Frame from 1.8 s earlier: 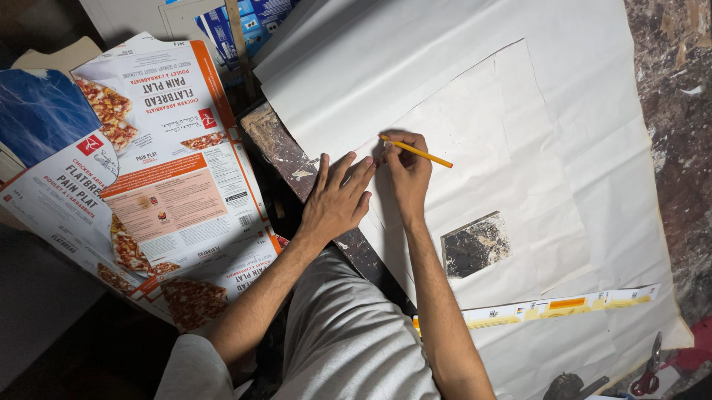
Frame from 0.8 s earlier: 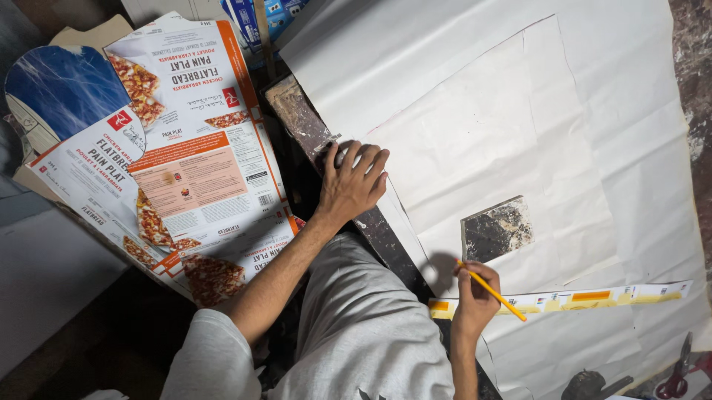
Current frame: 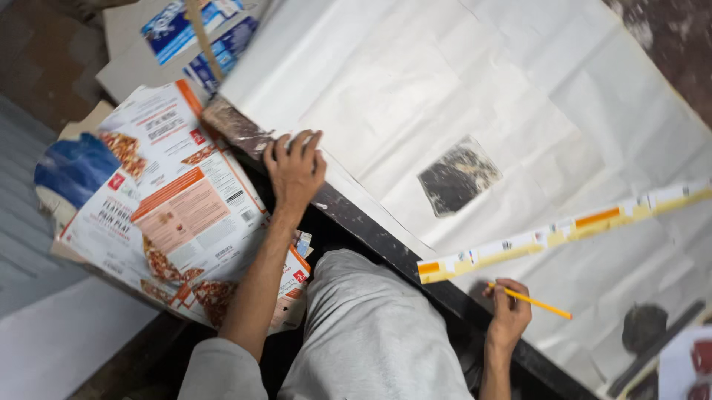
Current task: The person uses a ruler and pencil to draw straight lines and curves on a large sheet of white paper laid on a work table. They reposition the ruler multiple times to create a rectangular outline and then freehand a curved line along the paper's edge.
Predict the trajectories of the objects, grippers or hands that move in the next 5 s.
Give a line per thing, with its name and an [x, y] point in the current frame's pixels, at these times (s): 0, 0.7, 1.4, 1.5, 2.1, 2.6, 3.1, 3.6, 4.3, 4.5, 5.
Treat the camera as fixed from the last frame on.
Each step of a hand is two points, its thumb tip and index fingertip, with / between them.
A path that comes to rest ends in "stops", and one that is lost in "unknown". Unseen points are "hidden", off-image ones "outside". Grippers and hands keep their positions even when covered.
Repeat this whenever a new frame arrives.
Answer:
yellow pencil: [532, 301] [449, 284] [571, 382] [592, 394] [547, 317] [481, 215] [481, 214] [485, 212] [486, 212] [486, 211] [400, 130]
speckled square stone slab: [458, 177] [458, 177] [458, 177] [458, 177] [467, 177] [457, 169] [442, 135] [404, 74] [391, 83] [391, 82] [385, 79]
left hand: [319, 151]/[317, 133] [310, 158]/[314, 144] [496, 305]/[519, 299] [510, 321]/[535, 317] [469, 205]/[476, 182] [472, 194]/[478, 163] [456, 161]/[452, 133] [418, 103]/[404, 72] [396, 119]/[381, 80] [395, 118]/[380, 79] [330, 39]/[331, 12]
right hand: [498, 287]/[499, 282] [449, 292]/[458, 283] [575, 383]/[577, 382] [588, 391]/[596, 395] [543, 312]/[548, 306] [503, 221]/[492, 199] [502, 221]/[489, 194] [503, 223]/[487, 195] [504, 222]/[486, 194] [504, 222]/[486, 193] [427, 132]/[395, 99]

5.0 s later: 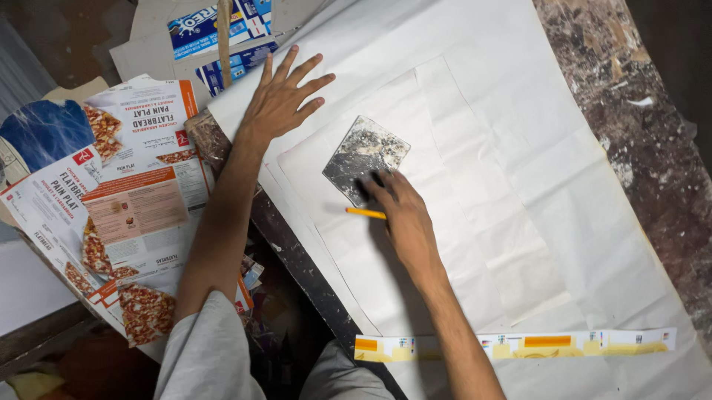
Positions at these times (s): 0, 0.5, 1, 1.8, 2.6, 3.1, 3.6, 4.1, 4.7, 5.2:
yellow pencil: [367, 213] [350, 181] [352, 186] [355, 168] [303, 213] [349, 224] outside outside [394, 369] [403, 381]
speckled square stone slab: [365, 159] [364, 155] [363, 158] [367, 146] [370, 138] stops
yellow and white cardboard ruler strip: [517, 347] [517, 347] [517, 347] [517, 347] [517, 347] [517, 347] [517, 347] [517, 347] [530, 364] [498, 351]
white paper pattern piece: [473, 331] [469, 316] [470, 317] [470, 312] [467, 318] [456, 328] stops
left hand: [326, 102]/[335, 77] [320, 96]/[331, 70] [325, 108]/[330, 68] [328, 140]/[328, 68] [333, 112]/[330, 63] [332, 111]/[327, 63] unknown
right hand: [396, 224]/[370, 182] [376, 183]/[349, 143] [376, 185]/[347, 146] [384, 171]/[360, 131] [331, 204]/[305, 170] [374, 233]/[345, 193] outside outside [419, 385]/[419, 344] [420, 399]/[427, 368]

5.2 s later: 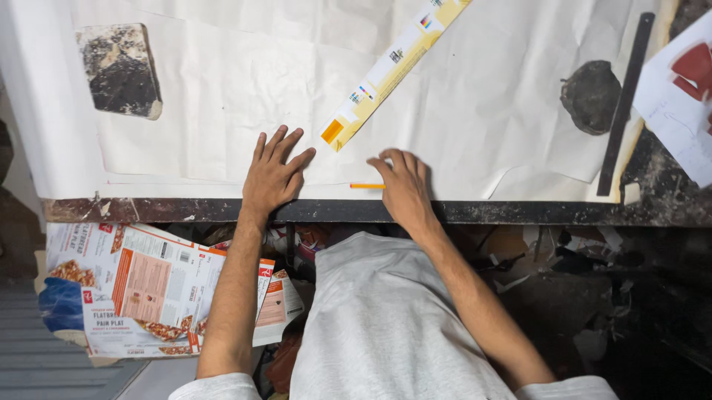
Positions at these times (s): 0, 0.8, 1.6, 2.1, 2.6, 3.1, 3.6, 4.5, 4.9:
yellow pencil: [368, 186] [334, 228] [324, 213] [313, 213] [323, 213] [338, 214] [342, 213] [346, 211] [362, 216]
left hand: [297, 172]/[312, 152] [309, 163]/[311, 153] [319, 177]/[338, 157] [318, 188]/[339, 157] [318, 185]/[339, 157] [319, 185]/[340, 157] [318, 184]/[341, 162] [317, 183]/[340, 176] [322, 182]/[342, 172]
right hand: [395, 182]/[372, 158] [318, 207]/[323, 205] [308, 195]/[315, 195] [300, 196]/[306, 197] [306, 193]/[311, 197] [327, 194]/[332, 199] [330, 193]/[335, 199] [333, 192]/[337, 194] [349, 193]/[353, 196]

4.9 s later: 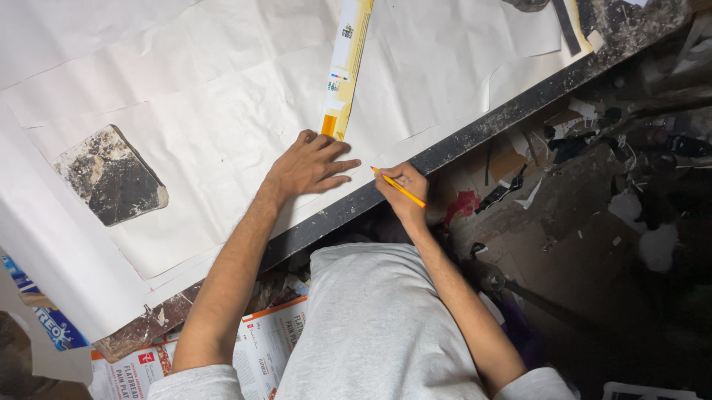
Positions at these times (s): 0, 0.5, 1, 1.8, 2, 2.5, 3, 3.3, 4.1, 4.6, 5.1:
yellow pencil: [399, 187] [412, 184] [403, 178] [403, 177] [402, 178] [425, 171] [430, 166] [426, 166] [428, 164] [435, 162] [450, 158]
left hand: [348, 178]/[359, 161] [372, 145]/[392, 123] [380, 149]/[394, 129] [379, 152]/[392, 131] [379, 152]/[393, 133] [379, 149]/[393, 131] [409, 129]/[419, 115] [412, 134]/[420, 115] [411, 136]/[425, 117] [410, 136]/[426, 117] [434, 121]/[432, 110]
right hand: [376, 174]/[382, 174] [390, 172]/[396, 170] [382, 168]/[388, 166] [385, 166]/[390, 167] [386, 165]/[391, 166] [402, 155]/[408, 156] [409, 149]/[415, 150] [407, 151]/[413, 151] [411, 147]/[416, 150] [419, 143]/[424, 146] [431, 138]/[437, 140]

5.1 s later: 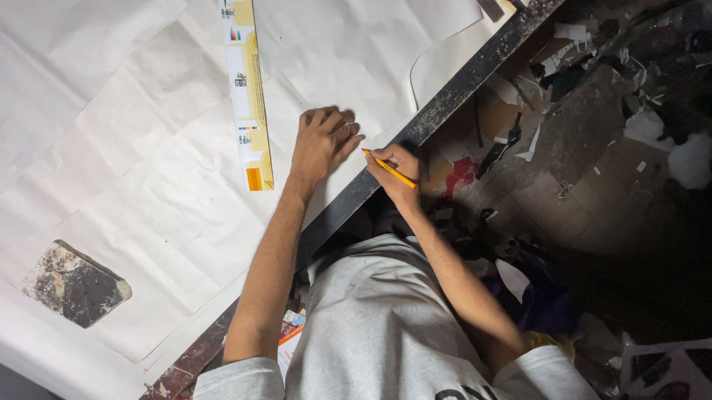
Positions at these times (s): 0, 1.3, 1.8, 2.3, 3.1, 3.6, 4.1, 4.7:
yellow pencil: [390, 169] [394, 165] [419, 156] [412, 156] [413, 154] [413, 153] [424, 150] [429, 147]
left hand: [360, 139]/[356, 127] [359, 144]/[374, 128] [367, 138]/[379, 122] [384, 124]/[402, 108] [386, 127]/[405, 110] [389, 129]/[403, 111] [390, 129]/[404, 112] [387, 124]/[405, 109]
right hand: [365, 154]/[372, 154] [373, 148]/[378, 151] [396, 136]/[402, 137] [388, 141]/[395, 140] [394, 135]/[398, 137] [393, 137]/[398, 137] [404, 132]/[408, 134] [409, 130]/[412, 131]

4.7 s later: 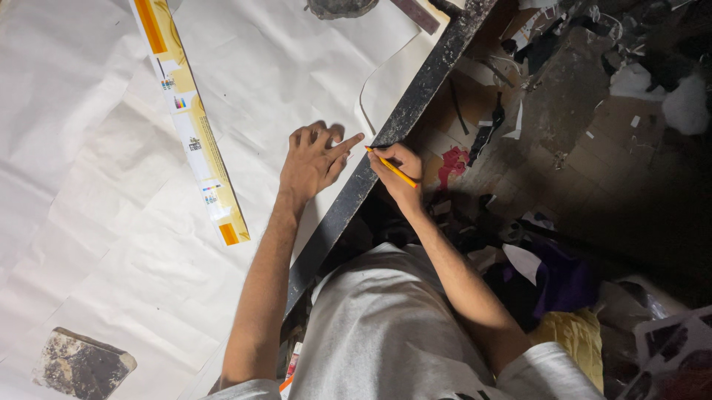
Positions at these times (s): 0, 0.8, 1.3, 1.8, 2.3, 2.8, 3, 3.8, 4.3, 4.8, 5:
yellow pencil: [393, 168] [402, 161] [405, 156] [405, 157] [411, 151] [414, 133] [414, 129] [416, 127] [405, 118] [399, 117] [399, 116]
left hand: [346, 154]/[361, 136] [359, 145]/[366, 131] [357, 148]/[372, 129] [357, 150]/[375, 129] [356, 150]/[375, 130] [356, 152]/[375, 131] [356, 150]/[374, 130] [356, 151]/[374, 131] [358, 155]/[368, 136] stops
right hand: [370, 156]/[372, 155] [379, 150]/[383, 147] [381, 145]/[384, 143] [382, 144]/[385, 143] [385, 138]/[390, 138] [384, 137]/[387, 128] [384, 134]/[389, 129] [385, 132]/[393, 126] [381, 128]/[383, 119] [375, 130]/[380, 121] [374, 129]/[380, 120]

